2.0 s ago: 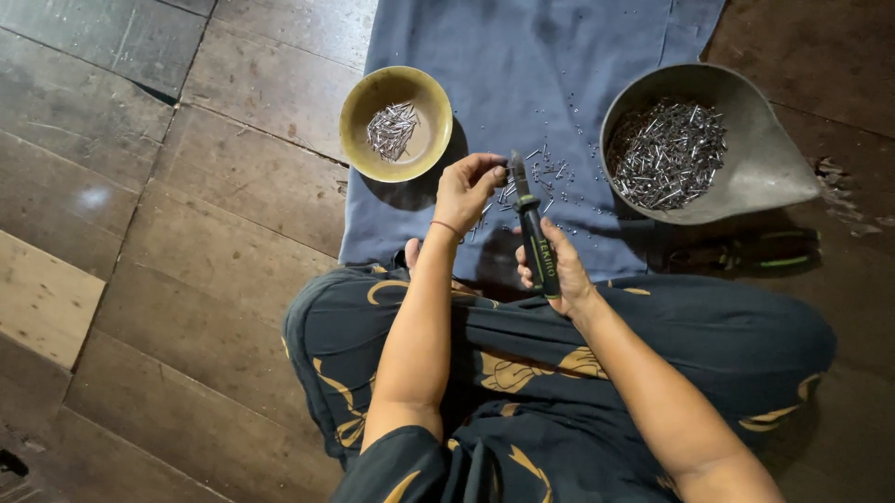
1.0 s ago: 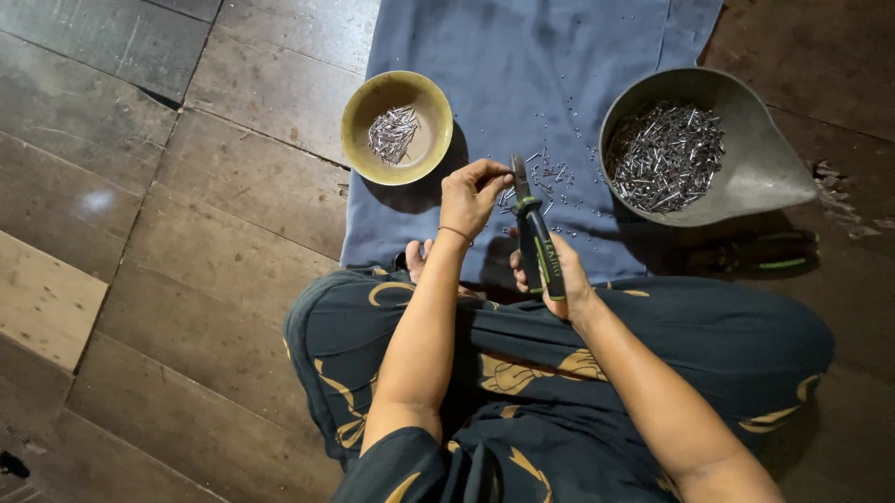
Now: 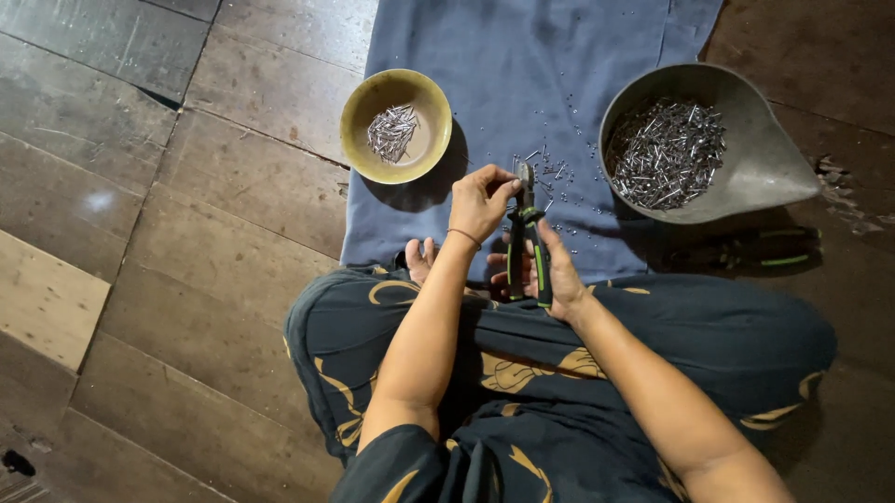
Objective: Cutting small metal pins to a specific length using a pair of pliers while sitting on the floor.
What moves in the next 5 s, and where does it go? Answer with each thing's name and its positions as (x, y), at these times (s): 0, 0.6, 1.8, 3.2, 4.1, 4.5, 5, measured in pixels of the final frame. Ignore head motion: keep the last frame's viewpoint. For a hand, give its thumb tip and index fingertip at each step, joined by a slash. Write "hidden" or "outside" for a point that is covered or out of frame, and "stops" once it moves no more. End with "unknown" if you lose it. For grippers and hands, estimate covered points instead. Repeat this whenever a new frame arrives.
left hand: (518, 183)/(517, 179) (523, 184)/(522, 185) (517, 170)/(518, 169) (521, 181)/(514, 172) (520, 182)/(520, 185) (430, 136)/(404, 126) (479, 207)/(483, 198)
right hand: (544, 219)/(500, 238) (516, 241)/(502, 255) (546, 230)/(531, 215) (537, 220)/(510, 233) (507, 254)/(512, 266) (514, 244)/(518, 253) (519, 240)/(525, 255)

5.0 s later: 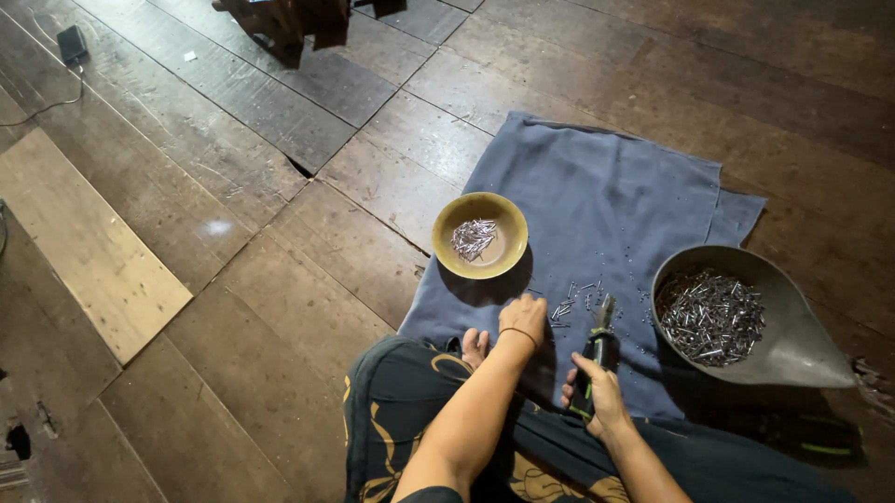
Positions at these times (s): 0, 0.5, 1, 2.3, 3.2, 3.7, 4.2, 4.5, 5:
black and green pliers: (594, 351) (593, 351) (595, 352) (581, 341) (589, 340) (577, 353) (576, 350) (575, 356) (582, 364)
small metal pin: hidden (554, 295) (562, 300) (565, 287) (572, 290) (578, 298) (579, 297) (582, 305) (587, 309)
left hand: (534, 318)/(539, 312) (556, 301)/(555, 291) (549, 313)/(562, 301) (572, 294)/(564, 278) (581, 300)/(570, 276) (581, 303)/(577, 300) (581, 300)/(574, 302) (587, 308)/(578, 308) (590, 311)/(583, 317)
right hand: (573, 354)/(575, 369) (572, 355)/(574, 371) (579, 348)/(576, 358) (582, 350)/(575, 339) (604, 338)/(570, 353) (603, 341)/(549, 350) (583, 344)/(552, 350) (586, 342)/(550, 351) (566, 362)/(553, 371)

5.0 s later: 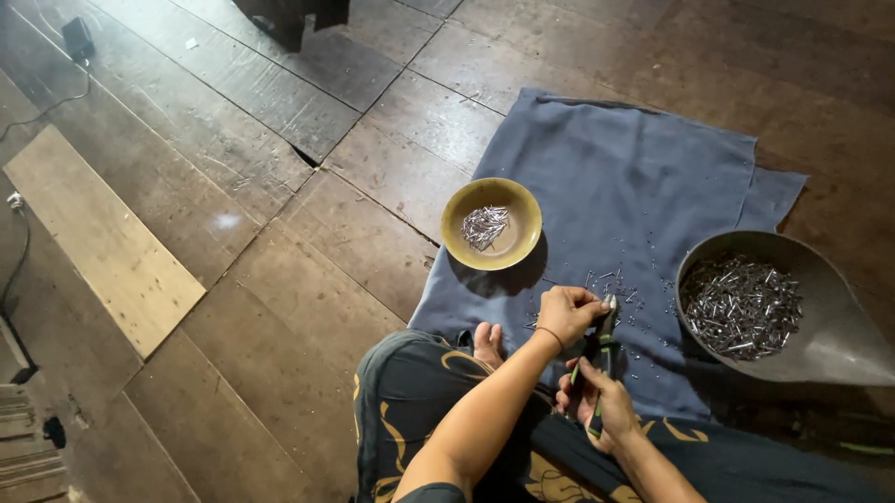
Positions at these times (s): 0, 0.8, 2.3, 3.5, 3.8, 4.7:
black and green pliers: (600, 362) (596, 352) (596, 343) (607, 349) stops
left hand: (609, 306)/(601, 311) (601, 300)/(599, 303) (601, 296)/(593, 293) (604, 227)/(607, 213) (558, 337)/(546, 278) (549, 319)/(558, 307)
right hand: (582, 359)/(569, 368) (572, 357)/(567, 368) (591, 343)/(566, 349) (587, 354)/(589, 360) stops

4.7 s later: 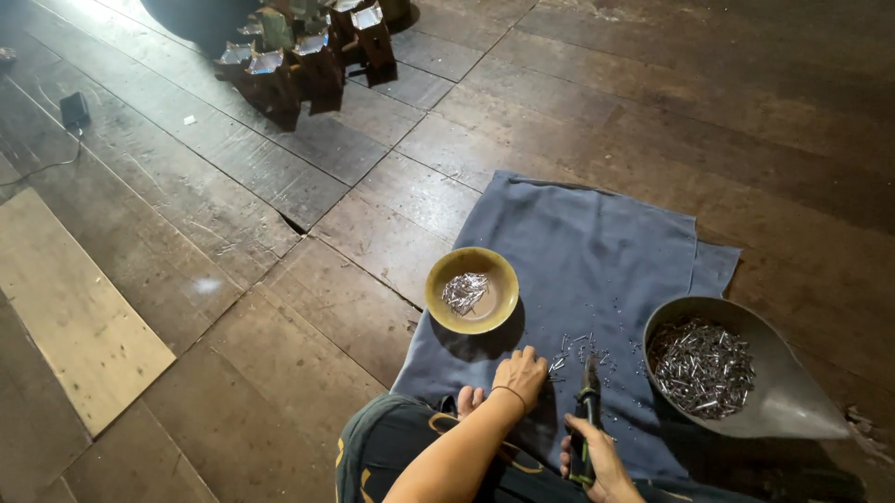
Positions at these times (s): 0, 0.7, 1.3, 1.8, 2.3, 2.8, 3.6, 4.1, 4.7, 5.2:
black and green pliers: (587, 412) (587, 414) (589, 413) (578, 409) (566, 412) (580, 402) (574, 416) (573, 418) (576, 418) (580, 414)
small metal pin: hidden hidden (563, 365) (554, 349) (548, 344) (561, 356) (573, 362) (574, 365) (575, 366) hidden
left hand: (530, 383)/(538, 371) (533, 381)/(545, 366) (558, 373)/(566, 364) (553, 353)/(545, 341) (551, 346)/(544, 337) (568, 362)/(559, 345) (569, 362)/(569, 362) (575, 366)/(571, 368) (577, 365)/(573, 370) (510, 310)/(500, 317)
right hand: (567, 415)/(568, 428) (567, 417)/(570, 427) (571, 413)/(576, 427) (586, 415)/(579, 404) (573, 415)/(568, 397) (596, 402)/(556, 401) (579, 407)/(553, 413) (575, 408)/(546, 415) (559, 428)/(552, 435) (565, 419)/(562, 425)

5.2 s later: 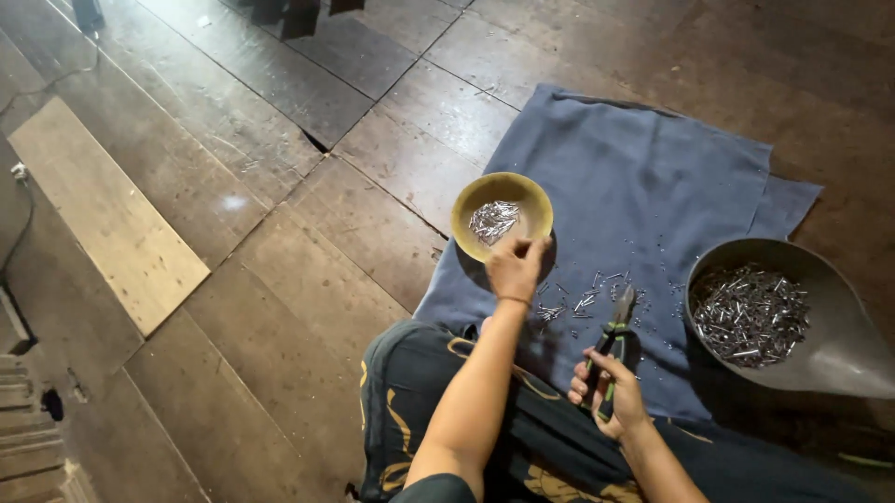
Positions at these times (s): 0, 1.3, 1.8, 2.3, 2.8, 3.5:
black and green pliers: (608, 348) (622, 356) (657, 371) (649, 371) (678, 372) (663, 358)
left hand: (546, 237)/(535, 244) (267, 410)/(233, 424) (384, 183)/(358, 152) (242, 439)/(204, 459) (393, 391)/(364, 365) (383, 401)/(363, 370)
right hand: (592, 351)/(588, 356) (598, 358)/(603, 362) (624, 367)/(626, 384) (616, 372)/(627, 380) (639, 382)/(652, 380) (631, 366)/(646, 381)

